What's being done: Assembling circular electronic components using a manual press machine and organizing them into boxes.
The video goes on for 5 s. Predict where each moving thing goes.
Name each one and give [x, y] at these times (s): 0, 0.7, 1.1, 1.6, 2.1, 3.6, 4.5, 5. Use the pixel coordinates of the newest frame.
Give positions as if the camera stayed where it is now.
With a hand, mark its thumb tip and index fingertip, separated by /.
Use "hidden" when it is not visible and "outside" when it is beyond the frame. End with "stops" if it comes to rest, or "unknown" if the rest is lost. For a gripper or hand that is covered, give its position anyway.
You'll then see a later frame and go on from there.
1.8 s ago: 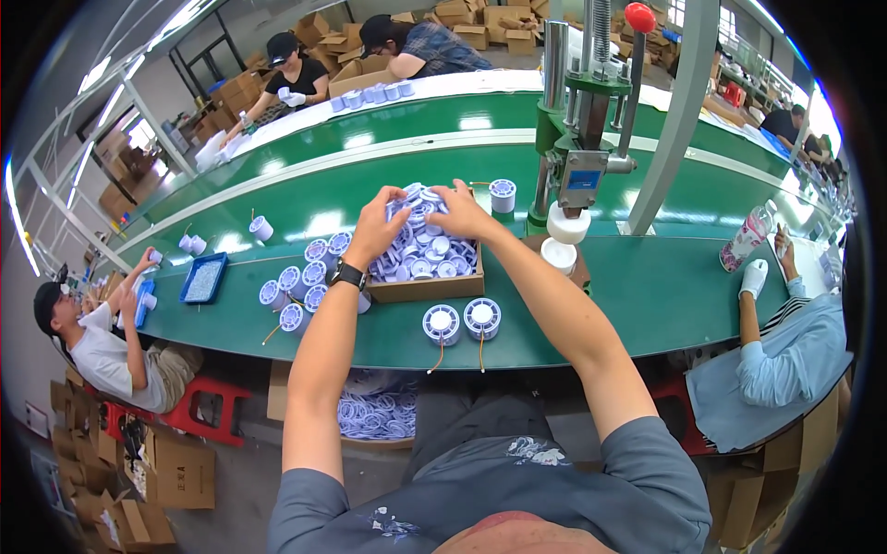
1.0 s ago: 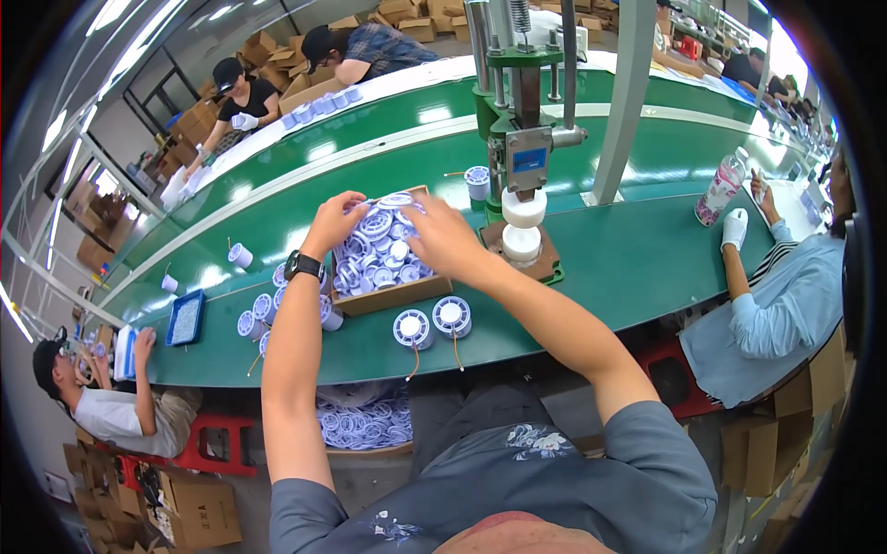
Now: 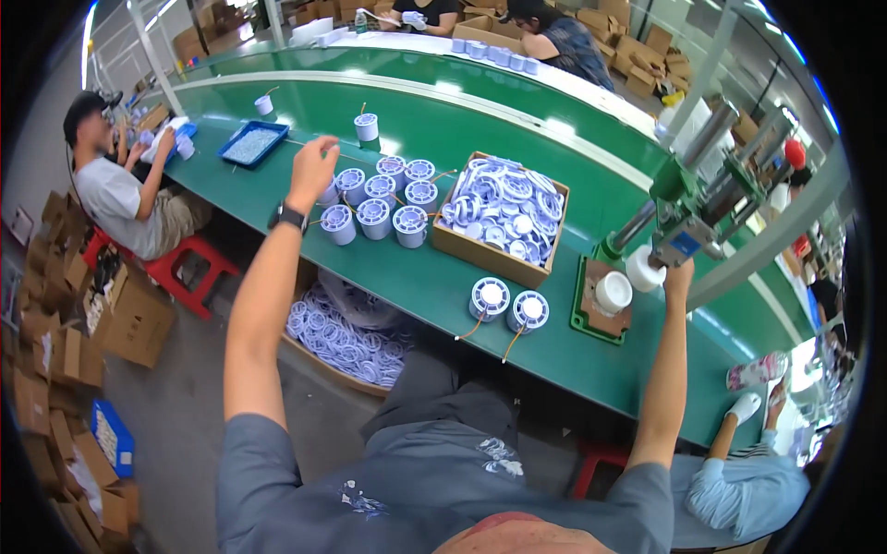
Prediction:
lavender cylindrical housing with wire: [564, 261] [425, 284] [416, 233] stops
lavender cylindrical housing with wire: [366, 127] [386, 118] [321, 217] [352, 193] stops
lavender slotted plastic ring: hidden hidden [603, 208] [603, 208] [603, 208] hidden [623, 363] [609, 368]
left hand: [340, 144]/[338, 137] [380, 125]/[385, 107] [319, 219]/[321, 190] [353, 204]/[354, 176] [518, 194]/[527, 181] [455, 268]/[458, 261] [569, 190]/[561, 168] [473, 292]/[475, 246]
right hand: [666, 252]/[672, 242] [421, 319]/[427, 286] [405, 252]/[414, 219] [534, 314]/[544, 291] [551, 220]/[543, 205] [652, 258]/[651, 252] [616, 363]/[632, 344] [604, 364]/[621, 345]

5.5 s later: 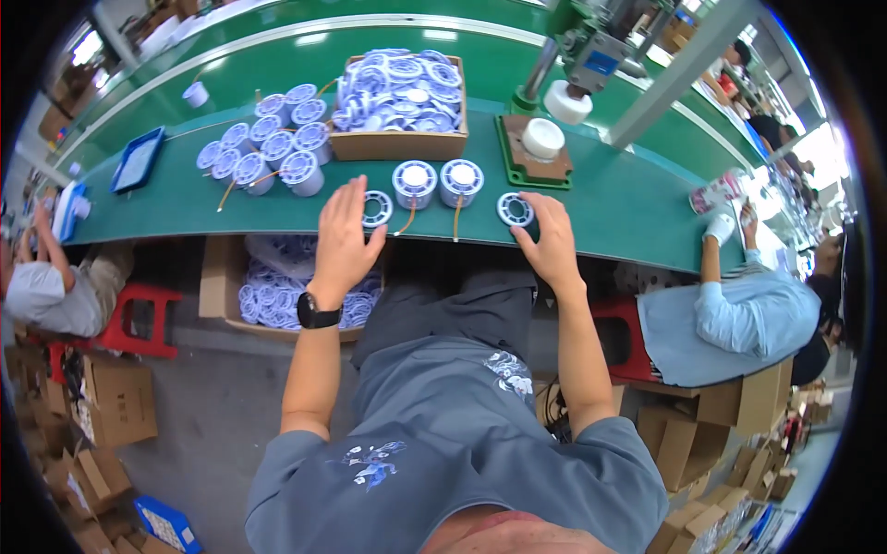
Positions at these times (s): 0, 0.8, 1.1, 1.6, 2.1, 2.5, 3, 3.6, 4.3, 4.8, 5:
lavender cylindrical housing with wire: [414, 184] [414, 184] [417, 184] [384, 184] [381, 176] stops
lavender cylindrical housing with wire: [460, 183] [460, 183] [460, 183] [464, 185] [463, 186] [461, 186] [462, 189] [467, 181] [465, 193] [474, 195] [472, 195]
lavender slotted plastic ring: [516, 209] [524, 229] [524, 217] [464, 183] [464, 184] [456, 165] [451, 168] [512, 218] [513, 214] [475, 190] [473, 191]
lavender slotted plastic ring: [373, 209] [414, 182] [417, 184] [382, 182] [384, 169] stops
left hand: [384, 224]/[364, 180] [413, 209]/[415, 149] [416, 213]/[423, 153] [386, 208]/[381, 151] [429, 225]/[413, 177] [459, 201]/[445, 161] [437, 189]/[437, 168] [466, 226]/[473, 204] [472, 221]/[451, 162] stops
right hand: [520, 230]/[528, 197] [512, 241]/[529, 208] [512, 232]/[529, 197] [458, 212]/[463, 167] [453, 214]/[463, 171] [463, 213]/[472, 166] [473, 192]/[471, 162] [518, 223]/[514, 207] [505, 238]/[514, 208] [474, 223]/[472, 161] [473, 223]/[469, 161]

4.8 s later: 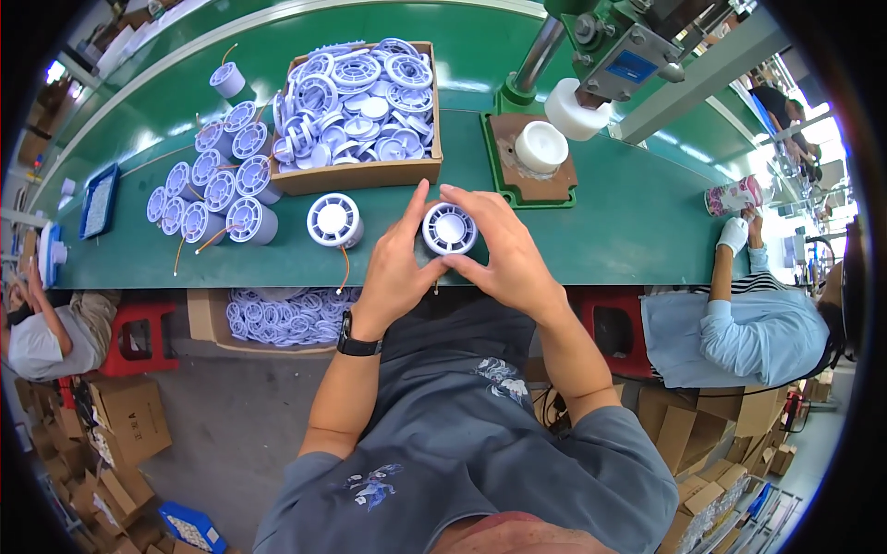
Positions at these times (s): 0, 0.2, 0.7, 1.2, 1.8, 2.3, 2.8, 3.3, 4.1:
lavender cylindrical housing with wire: [449, 231] [446, 232] [445, 231] [441, 229] [532, 130] [537, 134] [544, 135] [556, 144] [600, 144]
lavender slotted plastic ring: [449, 229] [446, 229] [448, 229] [448, 227] [547, 125] [552, 127] [556, 128] [561, 130] [606, 141]
metal press lever with red knob: hidden hidden hidden [687, 34] [687, 34] [680, 14] [679, 155] hidden hidden
left hand: [453, 258]/[426, 180] [447, 257]/[421, 180] [440, 261]/[418, 183] [455, 255]/[435, 198] [546, 143]/[521, 96] [543, 165]/[514, 96] [548, 177]/[518, 96] [501, 202]/[470, 132] [339, 238]/[309, 181]
right hand: [451, 260]/[444, 190] [449, 262]/[439, 190] [445, 264]/[444, 188] [510, 250]/[536, 194] [661, 122]/[687, 99] unknown

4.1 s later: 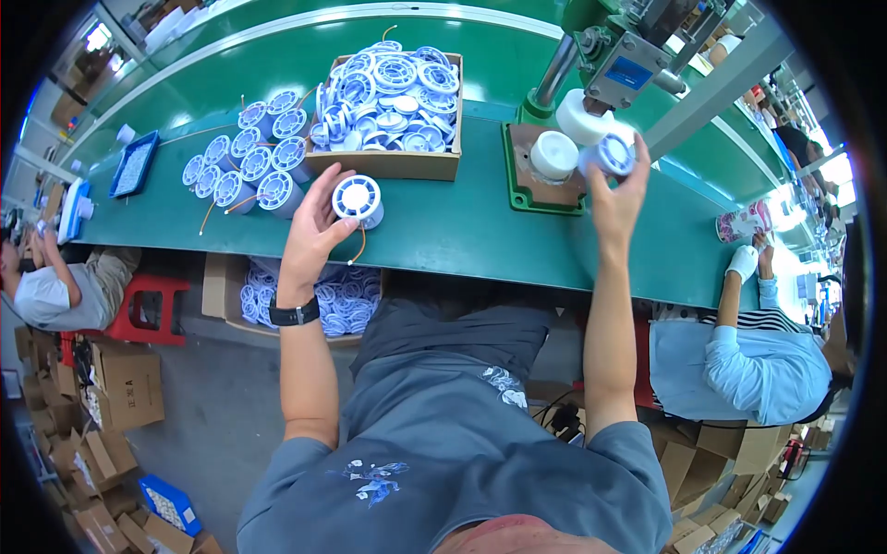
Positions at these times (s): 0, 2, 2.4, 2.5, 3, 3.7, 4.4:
lavender cylindrical housing with wire: [358, 202] [557, 143] [565, 150] [565, 150] [559, 151] [663, 205] [664, 203]
lavender cylindrical housing with wire: [366, 35] [366, 35] [366, 35] [366, 35] [492, 67] [448, 162] [409, 211]
lavender slotted plastic ring: [356, 197] hidden [568, 143] [568, 143] [562, 144] [668, 201] [672, 199]
metal press lever with red knob: hidden [680, 155] [688, 63] [690, 55] [710, 26] stops
left hand: [361, 219]/[341, 167] [570, 165]/[561, 103] [521, 104]/[526, 50] [497, 30]/[496, 0] [463, 79]/[481, 57] [404, 160]/[455, 130] [358, 219]/[355, 189]
right hand: [592, 163]/[638, 136] [695, 265]/[682, 236] unknown

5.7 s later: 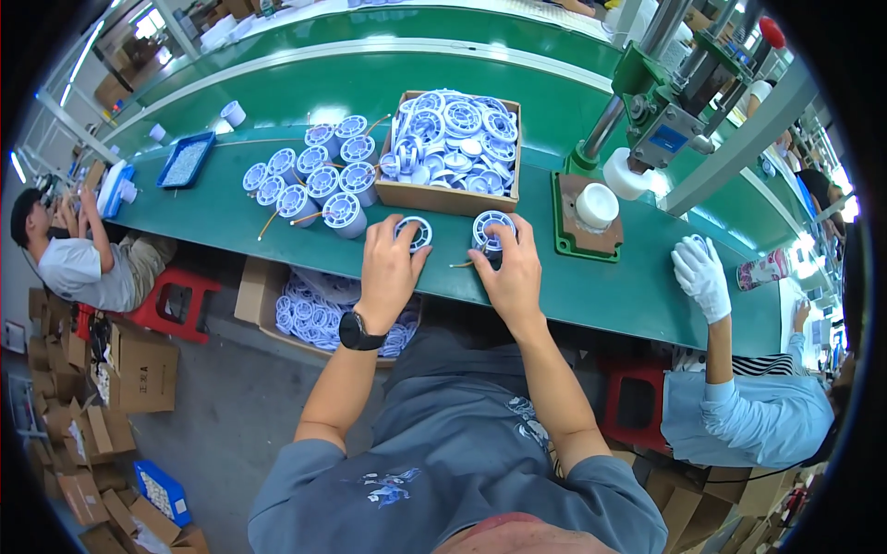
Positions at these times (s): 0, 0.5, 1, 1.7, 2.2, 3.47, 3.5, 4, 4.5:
lavender cylindrical housing with wire: [345, 215] [345, 215] [384, 220] [443, 240] [452, 238] stops
small white round cap: hidden hidden hidden hidden hidden [427, 238] [437, 234] [450, 233] [451, 234]
small white round cap: hidden hidden hidden hidden hidden [529, 225] [530, 243] [533, 265] [495, 237]
left hand: [421, 251]/[415, 225] [401, 189]/[373, 158] [378, 243]/[370, 222] [446, 259]/[452, 228] [459, 235]/[456, 199] [428, 245]/[423, 226] [434, 242]/[430, 223] [447, 245]/[450, 231] [446, 247]/[449, 230]
right hand: [478, 258]/[489, 233] [488, 262]/[499, 237] [472, 275]/[480, 247] [480, 263]/[484, 230] [502, 196]/[504, 170] [536, 230]/[533, 218] [540, 249]/[537, 237] [525, 276]/[532, 264] [491, 253]/[494, 240]

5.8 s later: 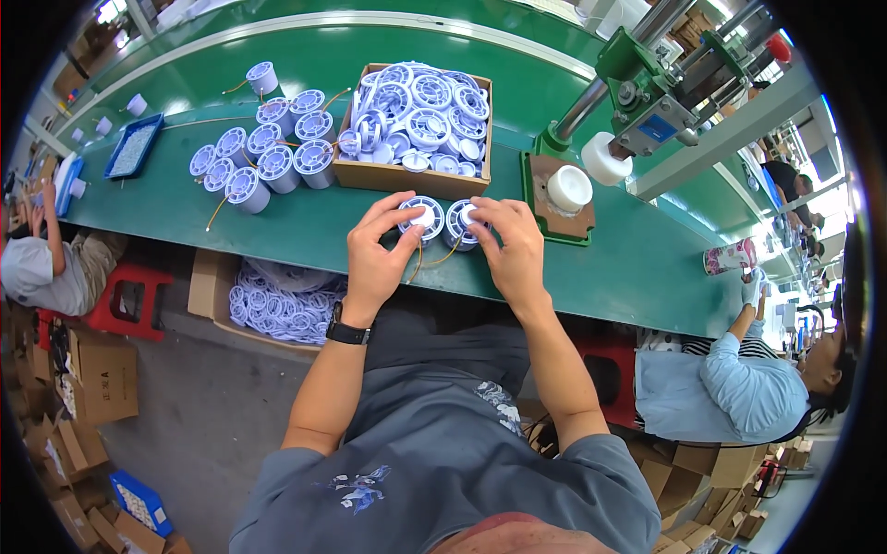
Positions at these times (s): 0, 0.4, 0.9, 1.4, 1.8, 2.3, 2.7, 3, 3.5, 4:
lavender slotted plastic ring: hidden hidden hidden hidden hidden [476, 75] [523, 197] [512, 255] [514, 262] [494, 266]
lavender slotted plastic ring: hidden hidden hidden hidden hidden hidden [419, 59] [337, 163] [362, 250] [357, 243]
left hand: [418, 230]/[421, 212] [415, 227]/[421, 210] [415, 237]/[415, 215] [412, 254]/[412, 216] [389, 143]/[384, 112] [410, 65]/[409, 64] [411, 53]/[410, 51] [335, 129]/[343, 128] [341, 245]/[335, 221] [368, 278]/[365, 221]
right hand: [474, 227]/[477, 213] [471, 229]/[474, 215] [458, 250]/[468, 225] [467, 231]/[473, 194] [464, 116]/[457, 91] [477, 83]/[475, 70] [526, 200]/[523, 178] [514, 277]/[512, 257] [508, 285]/[518, 252] [502, 292]/[513, 250]

